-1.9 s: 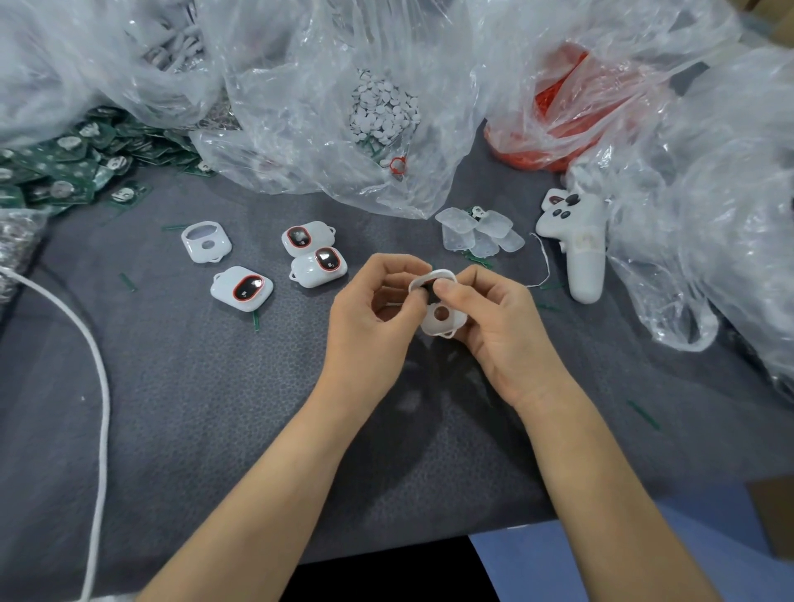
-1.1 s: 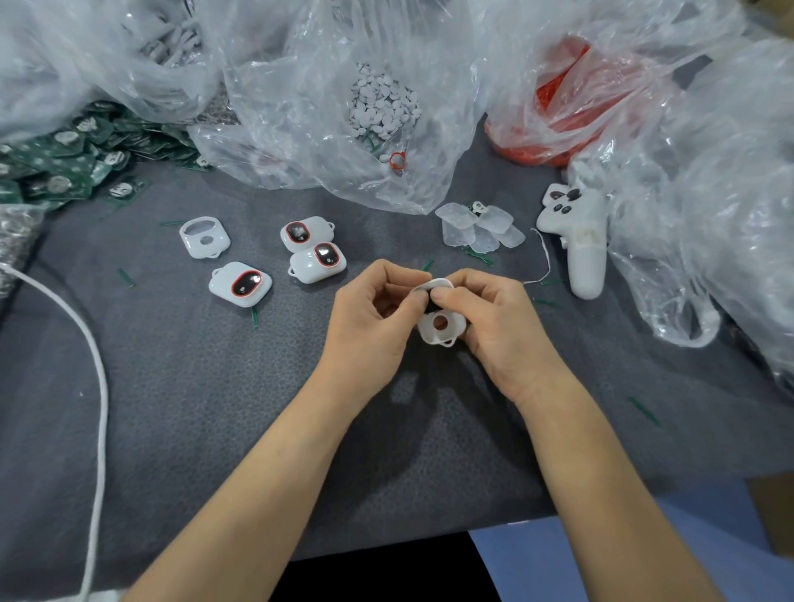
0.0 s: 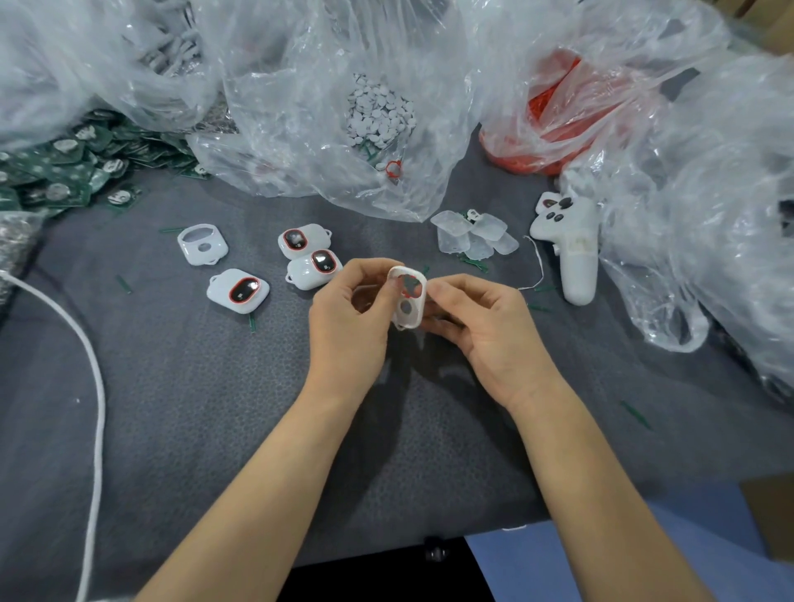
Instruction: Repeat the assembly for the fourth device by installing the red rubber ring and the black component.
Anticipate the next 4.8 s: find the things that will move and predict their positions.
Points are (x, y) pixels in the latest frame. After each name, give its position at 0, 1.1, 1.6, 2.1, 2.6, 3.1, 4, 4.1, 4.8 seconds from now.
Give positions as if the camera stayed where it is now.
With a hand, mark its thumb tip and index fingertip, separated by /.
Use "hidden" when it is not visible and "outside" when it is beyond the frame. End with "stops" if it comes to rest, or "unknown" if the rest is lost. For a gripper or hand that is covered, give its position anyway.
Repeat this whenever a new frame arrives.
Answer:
white plastic device shell: (407, 298) (423, 293) (421, 293) (424, 292) (419, 280) (417, 289) (399, 292) (398, 295) (403, 278)
red rubber ring: (409, 287) (423, 280) (421, 284) (426, 282) (432, 280) (429, 287) (408, 286) (407, 288) (413, 273)
left hand: (398, 276)/(408, 270) (419, 280)/(426, 274) (418, 288)/(425, 275) (418, 289)/(427, 274) (447, 304)/(420, 236) (443, 300)/(430, 253) (425, 283)/(417, 281) (415, 281)/(417, 286) (417, 283)/(420, 249)
right hand: (427, 284)/(417, 291) (437, 277)/(429, 274) (424, 297)/(426, 284) (425, 291)/(425, 282) (453, 266)/(433, 251) (432, 281)/(424, 255) (758, 247)/(748, 245) (765, 245)/(755, 248) (707, 189)/(719, 167)

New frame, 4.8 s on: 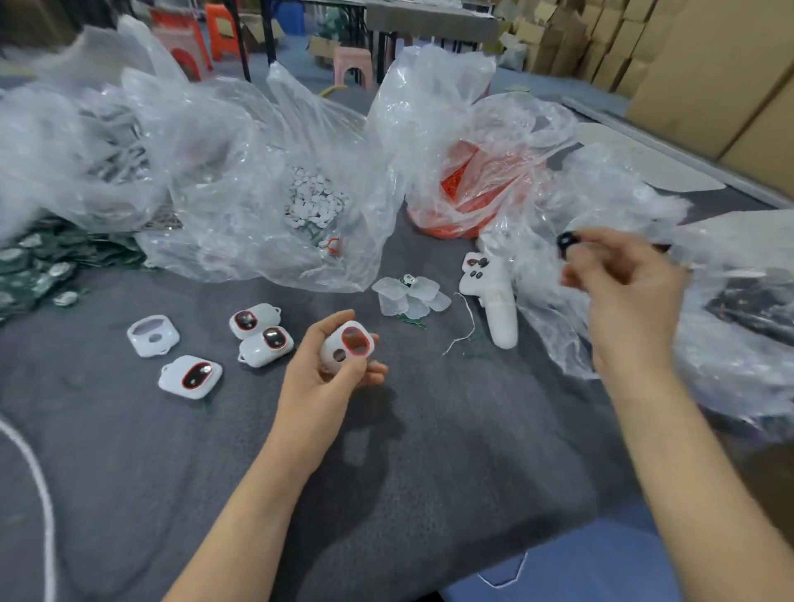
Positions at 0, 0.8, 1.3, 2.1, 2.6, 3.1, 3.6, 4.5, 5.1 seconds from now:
white plastic device shell: (347, 346) (349, 350) (347, 351) (356, 354) (368, 349) (380, 356) (375, 345) (374, 371) (363, 361)
red rubber ring: (356, 340) (359, 346) (360, 343) (372, 350) (382, 353) (388, 360) (389, 339) (374, 356) (363, 352)
black oval component: (567, 243) (363, 347) (364, 337) (372, 348) (363, 351) (365, 342) (368, 347) (374, 356) (363, 352)
left hand: (361, 348)/(360, 318) (363, 345)/(364, 321) (373, 348)/(359, 321) (366, 361)/(375, 325) (364, 361)/(365, 313) (363, 351)/(368, 347) (351, 353)/(371, 336) (350, 364)/(360, 354) (353, 352)/(348, 338)
right hand: (573, 250)/(574, 236) (378, 346)/(373, 335) (366, 353)/(366, 332) (369, 349)/(366, 336) (371, 354)/(374, 337) (370, 349)/(359, 324) (381, 339)/(375, 302) (376, 345)/(362, 336) (357, 367)/(357, 320)

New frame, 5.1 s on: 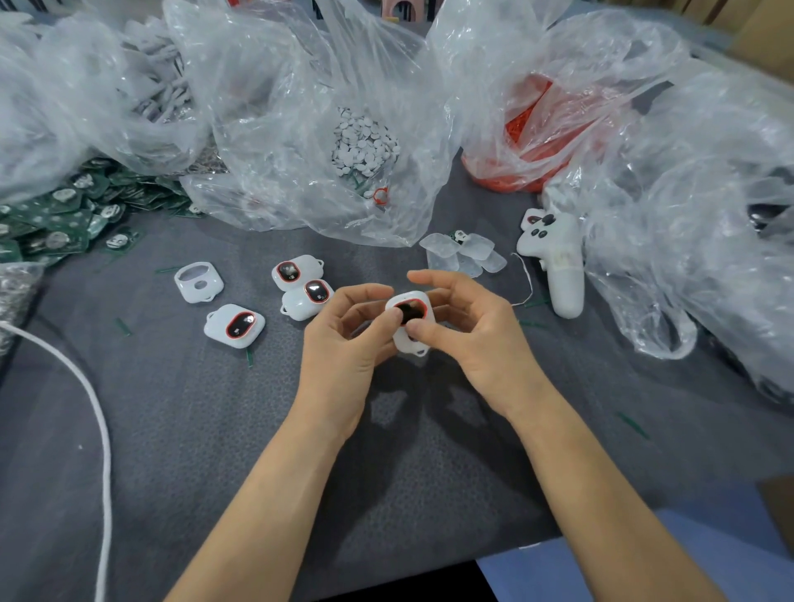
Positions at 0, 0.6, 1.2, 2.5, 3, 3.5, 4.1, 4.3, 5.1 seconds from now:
white plastic device shell: (411, 321) (417, 312) (409, 313) (405, 305) (428, 323) (439, 322) (431, 329) stops
black oval component: (411, 312) (413, 312) (404, 310) (401, 303) (417, 321) (427, 321) (419, 327) (418, 325) (422, 320)
left hand: (399, 311)/(395, 296) (409, 323)/(410, 295) (405, 311)/(394, 273) (390, 309)/(395, 290) (405, 321)/(420, 300) (434, 345)/(431, 295) (410, 338)/(425, 307) (406, 336)/(422, 303) (408, 323)/(422, 319)
right hand: (404, 327)/(406, 276) (412, 323)/(419, 265) (411, 321)/(409, 287) (419, 320)/(406, 322) (418, 314)/(425, 270) (422, 320)/(425, 279) (415, 329)/(416, 302) (417, 326)/(418, 303) (422, 319)/(429, 317)

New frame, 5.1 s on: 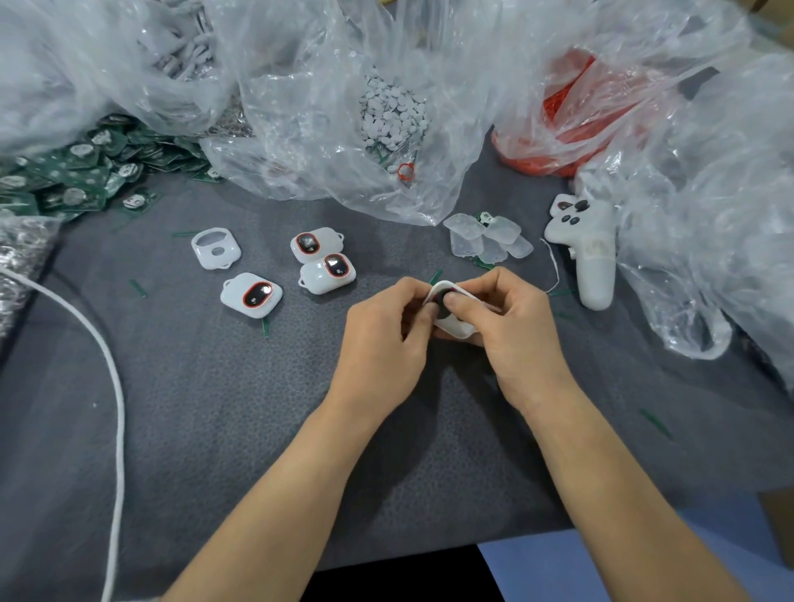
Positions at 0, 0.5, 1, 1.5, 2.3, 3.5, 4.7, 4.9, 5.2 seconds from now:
white plastic device shell: (453, 310) (451, 308) (451, 319) (443, 307) (459, 304) (449, 302) (428, 316) (426, 312) (429, 300)
left hand: (430, 304)/(444, 300) (427, 300)/(444, 292) (431, 308)/(441, 308) (432, 306)/(436, 302) (447, 304)/(457, 276) (433, 304)/(443, 293) (423, 307)/(434, 312) (421, 301)/(435, 305) (423, 306)/(439, 291)
right hand: (444, 300)/(452, 298) (441, 294)/(446, 287) (442, 304)/(443, 304) (441, 295)/(442, 294) (452, 287)/(453, 280) (443, 287)/(442, 278) (436, 295)/(438, 300) (433, 293)/(436, 296) (443, 298)/(440, 290)

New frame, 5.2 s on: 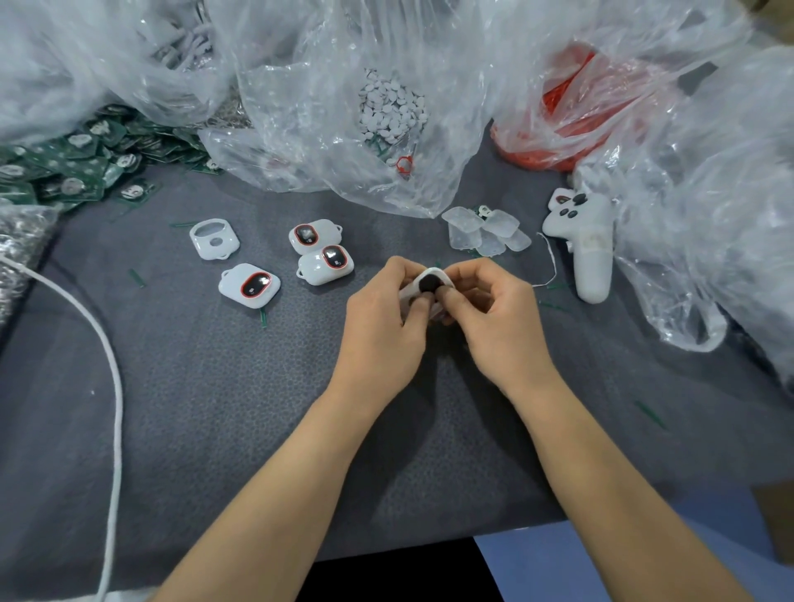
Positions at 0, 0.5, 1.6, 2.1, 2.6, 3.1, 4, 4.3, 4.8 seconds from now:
white plastic device shell: (426, 292) (424, 291) (382, 257) (388, 250) (388, 255) (399, 259) (425, 280) (424, 280) (430, 283)
black oval component: (429, 284) (428, 282) (382, 249) (374, 249) (376, 255) (385, 257) (411, 287) (411, 286) (420, 292)
small white button: hidden hidden hidden hidden (400, 255) (412, 265) (431, 280) stops
translucent plastic inner cover: (463, 237) (463, 237) (463, 237) (463, 237) (463, 237) (463, 237) (463, 237) (463, 237) (490, 241)
left hand: (419, 298)/(435, 283) (423, 288)/(440, 276) (382, 254)/(387, 243) (377, 252)/(376, 246) (377, 259)/(391, 245) (385, 265)/(397, 246) (430, 299)/(411, 263) (426, 287)/(409, 257) (404, 279)/(411, 269)
right hand: (439, 290)/(436, 281) (439, 291)/(433, 279) (405, 151)/(392, 167) (419, 112)/(412, 116) (404, 256)/(396, 247) (406, 261)/(413, 216) (458, 241)/(445, 236) (489, 221)/(475, 205) (480, 227)/(488, 220)

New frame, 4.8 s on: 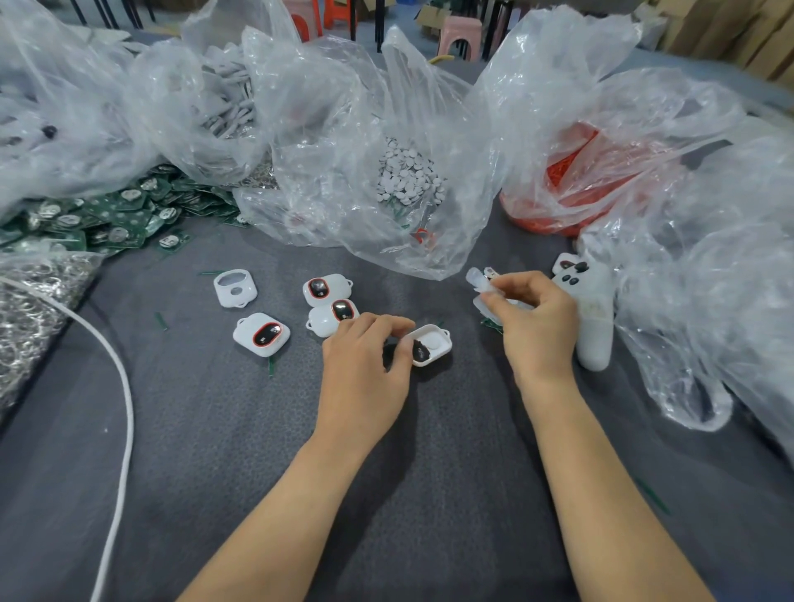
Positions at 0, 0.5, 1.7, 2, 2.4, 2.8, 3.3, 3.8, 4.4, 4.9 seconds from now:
white plastic device shell: (428, 345) (428, 346) (424, 353) (424, 353) (424, 353) (424, 353) (424, 353) (424, 353) (425, 351) (408, 343)
translucent plastic inner cover: (489, 307) (464, 307) (409, 305) (407, 344) (420, 392) (429, 390) (416, 333) (425, 342) (427, 347) (416, 343)
left hand: (407, 336)/(413, 327) (404, 335)/(413, 326) (388, 315)/(398, 317) (408, 316)/(420, 321) (413, 327)/(403, 337) (422, 401)/(409, 395) (384, 343)/(397, 333) (423, 368)/(405, 301) (423, 368)/(417, 359) (363, 327)/(370, 309)
right hand: (482, 289)/(490, 285) (486, 273)/(504, 290) (447, 303)/(436, 279) (409, 327)/(398, 309) (420, 319)/(415, 317) (447, 301)/(437, 299) (425, 322)/(423, 314) (432, 325)/(426, 318) (432, 330)/(431, 324) (426, 330)/(424, 326)

